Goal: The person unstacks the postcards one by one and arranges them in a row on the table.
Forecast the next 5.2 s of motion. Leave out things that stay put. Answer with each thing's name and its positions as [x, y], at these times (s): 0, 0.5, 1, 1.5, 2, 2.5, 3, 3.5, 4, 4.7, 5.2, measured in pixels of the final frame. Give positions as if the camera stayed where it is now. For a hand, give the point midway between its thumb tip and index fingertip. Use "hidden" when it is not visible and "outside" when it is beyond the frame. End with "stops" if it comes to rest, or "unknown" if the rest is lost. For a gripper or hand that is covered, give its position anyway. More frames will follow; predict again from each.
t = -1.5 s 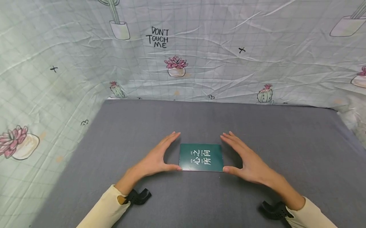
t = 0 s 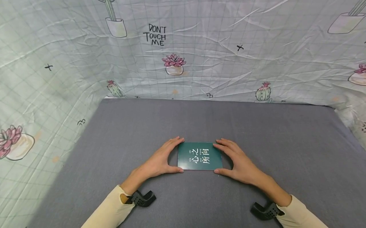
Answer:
green postcard with four large Chinese characters: [200, 156] [200, 154] [199, 152] [191, 145] [179, 134] [172, 128] [165, 123] [160, 118] [154, 118] [155, 120] [155, 122]
left hand: [183, 156] [183, 154] [183, 151] [174, 143] [161, 134] [154, 131] [148, 125] [144, 121] [140, 120] [141, 122] [141, 123]
right hand: [214, 158] [214, 157] [214, 156] [207, 149] [196, 138] [189, 131] [180, 125] [173, 121] [167, 120] [167, 123] [166, 124]

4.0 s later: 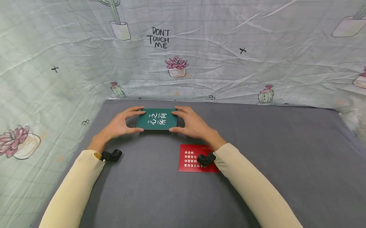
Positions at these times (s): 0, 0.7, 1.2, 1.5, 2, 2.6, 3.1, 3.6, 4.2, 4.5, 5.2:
right hand: [170, 121] [169, 124] [169, 125] [168, 126] [169, 126] [169, 126] [169, 125] [173, 124] [189, 133] [198, 140] [208, 156]

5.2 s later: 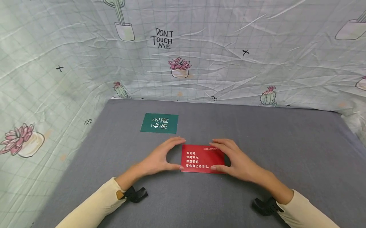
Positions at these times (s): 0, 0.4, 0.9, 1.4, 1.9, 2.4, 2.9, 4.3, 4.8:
red postcard with white text: [204, 159] [203, 159] [203, 159] [204, 158] [203, 158] [204, 158] [203, 156] [201, 136] [199, 130]
left hand: [183, 155] [185, 156] [185, 158] [186, 159] [186, 160] [187, 158] [185, 155] [182, 137] [181, 130]
right hand: [210, 157] [212, 160] [213, 162] [214, 162] [213, 163] [213, 162] [216, 161] [216, 142] [213, 135]

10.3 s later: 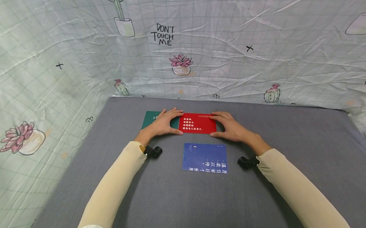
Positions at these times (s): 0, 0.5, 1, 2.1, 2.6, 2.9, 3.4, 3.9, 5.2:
right hand: [210, 126] [210, 126] [212, 127] [217, 153] [218, 156] [217, 157] [216, 159] stops

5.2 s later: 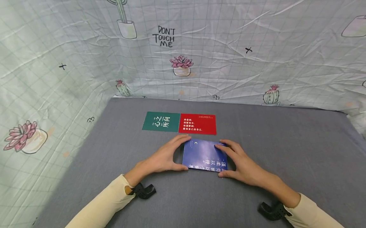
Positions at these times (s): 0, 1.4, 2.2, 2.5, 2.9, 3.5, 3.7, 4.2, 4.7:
blue postcard with white text: [205, 155] [223, 137] [235, 127] stops
left hand: [188, 154] [204, 137] [217, 126] [219, 124] stops
right hand: [216, 160] [237, 142] [249, 132] [250, 129] stops

